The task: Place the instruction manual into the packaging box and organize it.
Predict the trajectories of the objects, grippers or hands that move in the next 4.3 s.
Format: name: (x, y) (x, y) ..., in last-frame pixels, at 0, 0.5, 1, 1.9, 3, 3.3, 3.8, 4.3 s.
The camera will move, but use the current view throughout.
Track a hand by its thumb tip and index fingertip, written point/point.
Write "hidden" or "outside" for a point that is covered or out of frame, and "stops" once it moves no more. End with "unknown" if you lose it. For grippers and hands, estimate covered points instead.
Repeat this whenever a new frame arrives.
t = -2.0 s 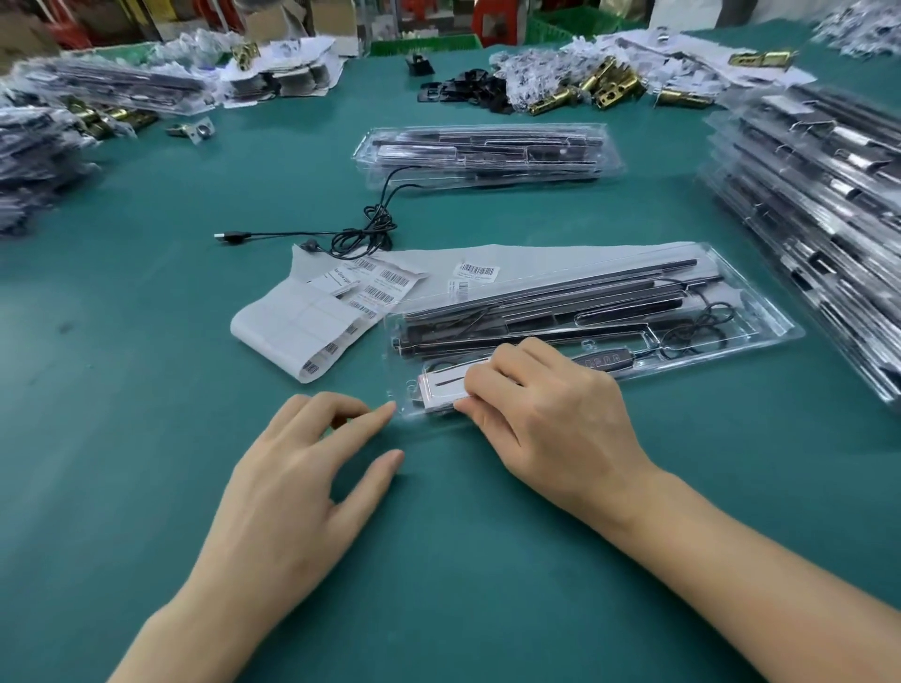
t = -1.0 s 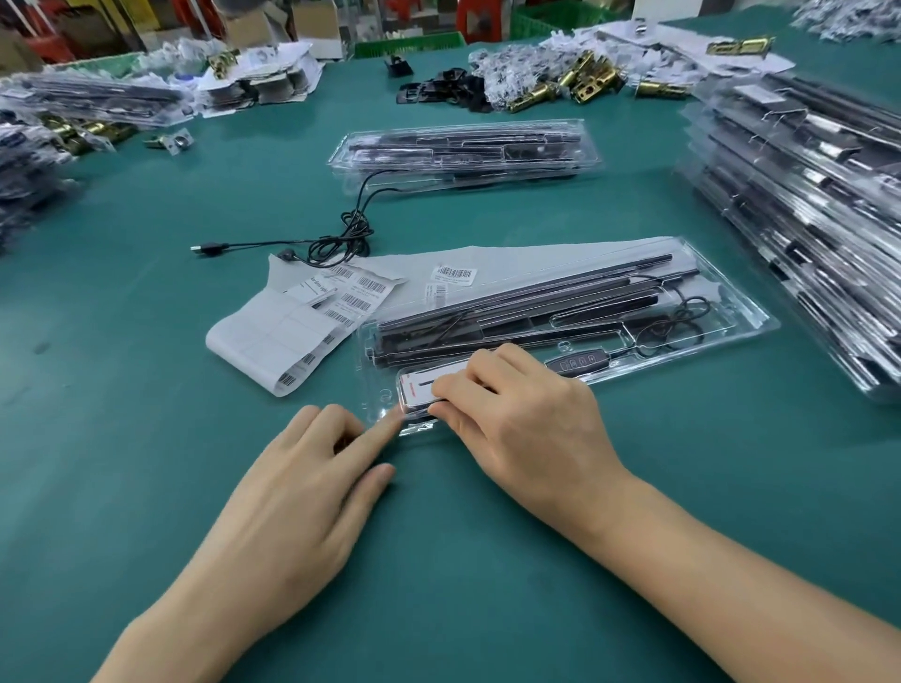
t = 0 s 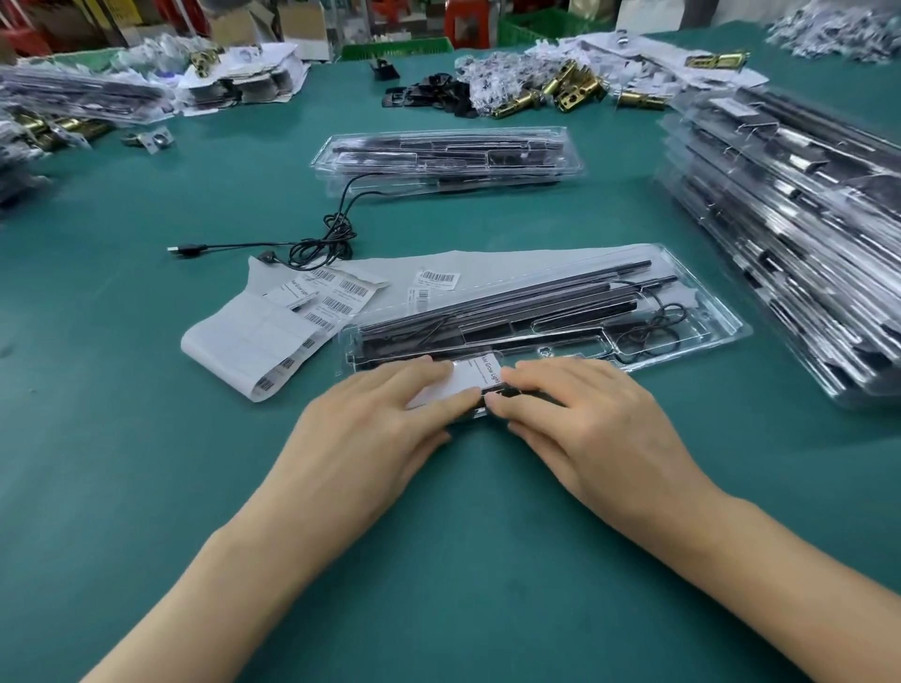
clear plastic blister pack with black lamp rods: (535, 324) (535, 324) (538, 323) (545, 326) (541, 327) (542, 327) (525, 315) (517, 324)
left hand: (435, 426)/(457, 396) (435, 418)/(468, 396) (435, 415)/(472, 398) (371, 393)/(359, 414) (379, 406)/(357, 402) (375, 409)/(358, 403) (364, 391)/(356, 393) (362, 393)/(348, 397)
right hand: (520, 416)/(503, 397) (514, 424)/(495, 403) (554, 353)/(541, 356) (527, 372)/(539, 363) (535, 370)/(541, 349) (535, 370)/(542, 351) (450, 355)/(450, 260) (369, 368)/(356, 284)

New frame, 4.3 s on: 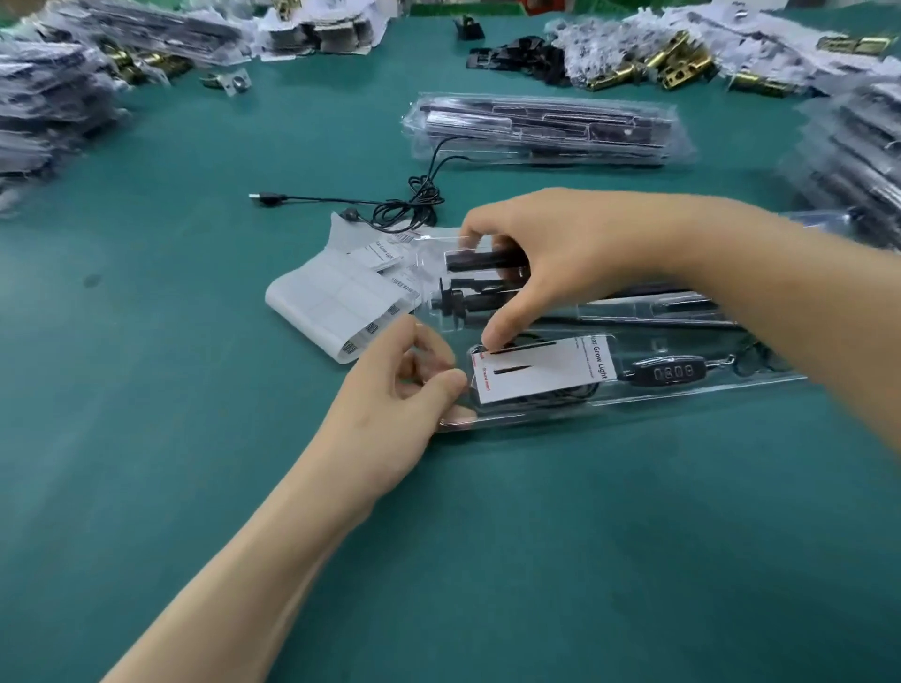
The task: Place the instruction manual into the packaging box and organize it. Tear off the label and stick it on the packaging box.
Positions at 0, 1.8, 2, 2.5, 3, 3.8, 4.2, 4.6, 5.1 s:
clear plastic blister pack with black lamp rods: (641, 317) (617, 323) (621, 309) (624, 321) (627, 308) (767, 149) (621, 370) (627, 402) (638, 406)
small white instruction manual: (543, 368) (544, 352) (545, 341) (543, 351) (527, 329) (681, 318) (763, 312) (741, 373) (715, 444)
left hand: (458, 371)/(448, 374) (444, 365)/(451, 385) (438, 351)/(450, 376) (434, 357)/(441, 387) (425, 319)/(445, 365) (470, 345)/(495, 328) (481, 376)/(480, 329) (459, 320)/(478, 302) (514, 239)/(511, 238)

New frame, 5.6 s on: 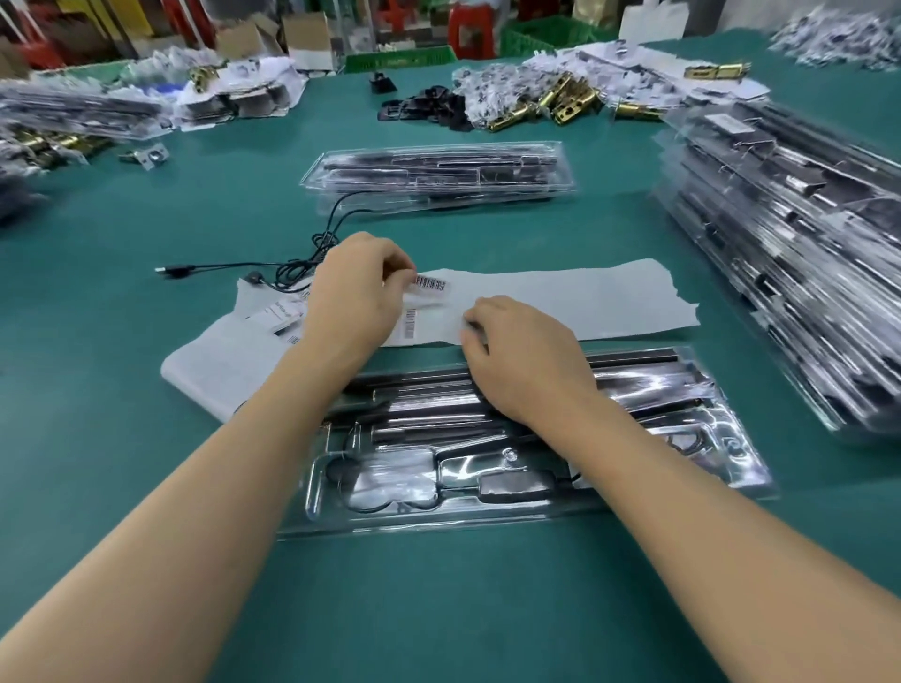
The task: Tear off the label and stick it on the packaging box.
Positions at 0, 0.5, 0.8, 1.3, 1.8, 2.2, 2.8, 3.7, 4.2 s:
clear plastic blister pack with black lamp rods: (524, 437) (524, 437) (524, 437) (524, 437) (524, 437) (524, 437) (524, 437) (524, 437) (506, 431)
white barcode label: (427, 286) (397, 402) (365, 454) (358, 469) (367, 474) (371, 476) (366, 481) (376, 475) (385, 469)
left hand: (404, 267)/(407, 269) (373, 397)/(377, 392) (349, 442)/(353, 436) (345, 451)/(348, 447) (351, 462)/(348, 462) (352, 462)/(348, 457) (362, 467)/(352, 427) (366, 454)/(355, 425) (416, 547)/(428, 415)
right hand: (471, 321)/(473, 333) (430, 359)/(440, 383) (409, 429)/(421, 443) (397, 440)/(412, 460) (405, 449)/(417, 465) (405, 453)/(417, 466) (360, 446)/(424, 432) (402, 436)/(412, 416) (495, 394)/(528, 355)

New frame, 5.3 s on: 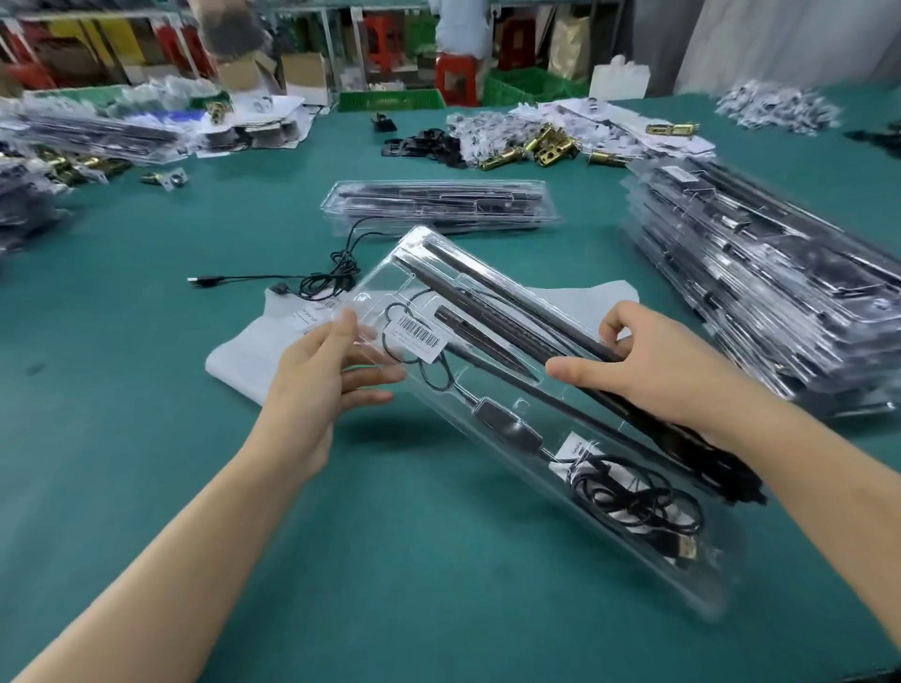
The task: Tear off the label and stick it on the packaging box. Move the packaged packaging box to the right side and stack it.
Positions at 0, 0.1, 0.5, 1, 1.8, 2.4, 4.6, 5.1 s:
clear plastic blister pack with black lamp rods: (542, 401) (550, 400) (600, 386) (644, 290) (815, 224) (658, 213) stops
small white instruction manual: (598, 476) (609, 474) (662, 468) (658, 374) hidden hidden hidden hidden
white barcode label: (417, 335) (423, 334) (450, 347) (478, 221) (683, 165) hidden hidden (679, 168)
clear plastic blister pack with black lamp rods: (438, 200) (438, 200) (438, 200) (438, 200) (438, 200) (438, 200) (561, 83) (544, 323)
black coiled USB cable: (325, 283) (325, 283) (325, 283) (325, 283) (325, 283) (325, 283) (406, 300) (488, 494)
left hand: (347, 305)/(369, 334) (360, 300)/(372, 323) (393, 306)/(401, 323) (358, 305)/(396, 315) (434, 336)/(456, 346) (453, 323)/(467, 335) (418, 354)/(455, 304) (464, 533)/(459, 514)
right hand: (549, 365)/(602, 349) (555, 361)/(608, 348) (603, 361)/(633, 342) (671, 258)/(673, 293) (822, 184)/(850, 218) (655, 201)/(668, 204) (613, 86)/(605, 122) (534, 322)/(532, 338)

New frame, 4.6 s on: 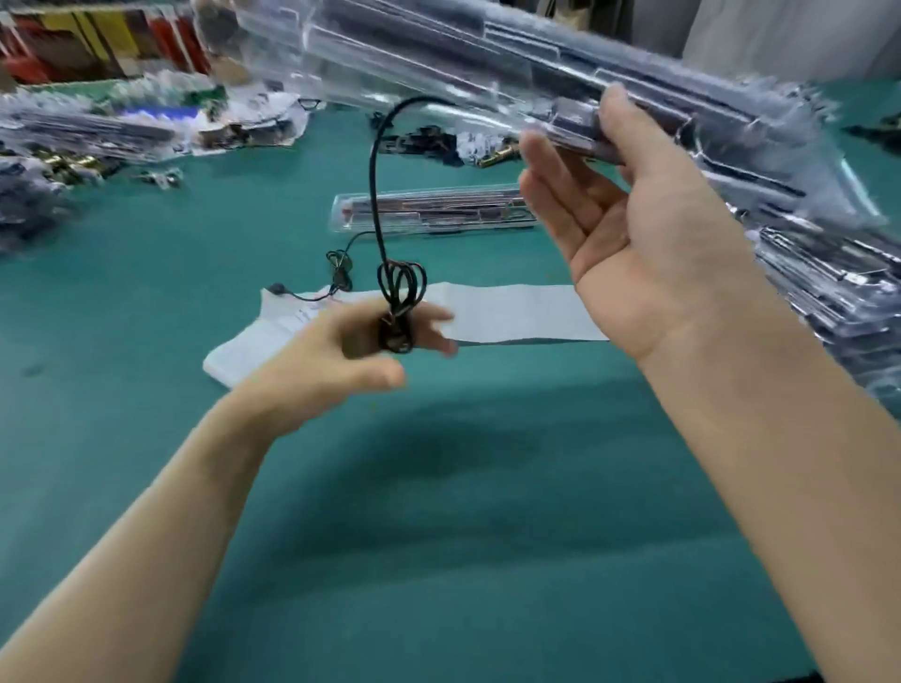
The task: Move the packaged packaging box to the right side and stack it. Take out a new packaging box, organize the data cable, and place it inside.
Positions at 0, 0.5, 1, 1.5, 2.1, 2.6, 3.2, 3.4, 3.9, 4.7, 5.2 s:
clear plastic blister pack with black lamp rods: (549, 92) (532, 328) (524, 344) stops
black coiled USB cable: (400, 303) (471, 497) (492, 455) (456, 411) (455, 399) (467, 404) (454, 397) (452, 389) (447, 390) (455, 391) (457, 394)
left hand: (412, 357)/(447, 307) (456, 531)/(452, 512) (459, 432)/(474, 438) (428, 390)/(433, 383) (422, 381)/(447, 370) (445, 398)/(456, 391) (396, 418)/(397, 413) (427, 417)/(419, 403) (459, 401)/(450, 367) (494, 445)/(506, 445) (492, 490)/(466, 479)
right hand: (600, 96)/(591, 132) (527, 324)/(525, 340) (537, 410)/(523, 401) (491, 427)/(471, 373) (476, 426)/(485, 399) (468, 432)/(479, 407) (475, 412)/(487, 413) (472, 405)/(487, 410) (467, 406)/(475, 412) (463, 415)/(478, 409) (463, 416)/(480, 408)

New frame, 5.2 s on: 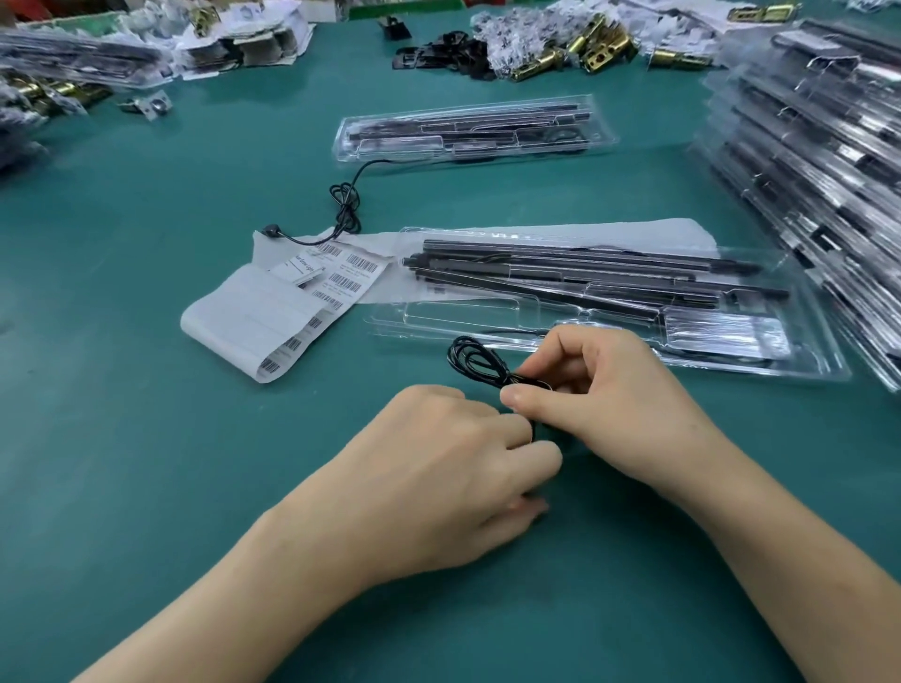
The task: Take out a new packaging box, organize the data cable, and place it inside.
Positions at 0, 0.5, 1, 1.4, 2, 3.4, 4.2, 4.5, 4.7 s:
clear plastic blister pack with black lamp rods: (602, 299) (602, 299) (602, 299) (602, 299) (602, 299) (564, 327) (533, 310) (511, 312) (512, 308)
black coiled USB cable: (493, 368) (511, 405) (513, 395) (512, 361) (522, 355) (500, 438) (511, 414) (517, 415) (513, 408)
left hand: (538, 493)/(503, 477) (494, 424)/(488, 412) (503, 405)/(521, 356) (494, 379)/(503, 347) (481, 367)/(499, 356) (484, 383)/(485, 369) (455, 350)/(453, 359) (473, 466)/(477, 373) (469, 431)/(476, 383)
right hand: (499, 393)/(521, 383) (515, 416)/(532, 403) (526, 376)/(521, 365) (550, 387)/(535, 395) (499, 346)/(473, 381) (500, 411)/(503, 450) (509, 384)/(496, 428) (521, 381)/(533, 428) (521, 384)/(507, 431)

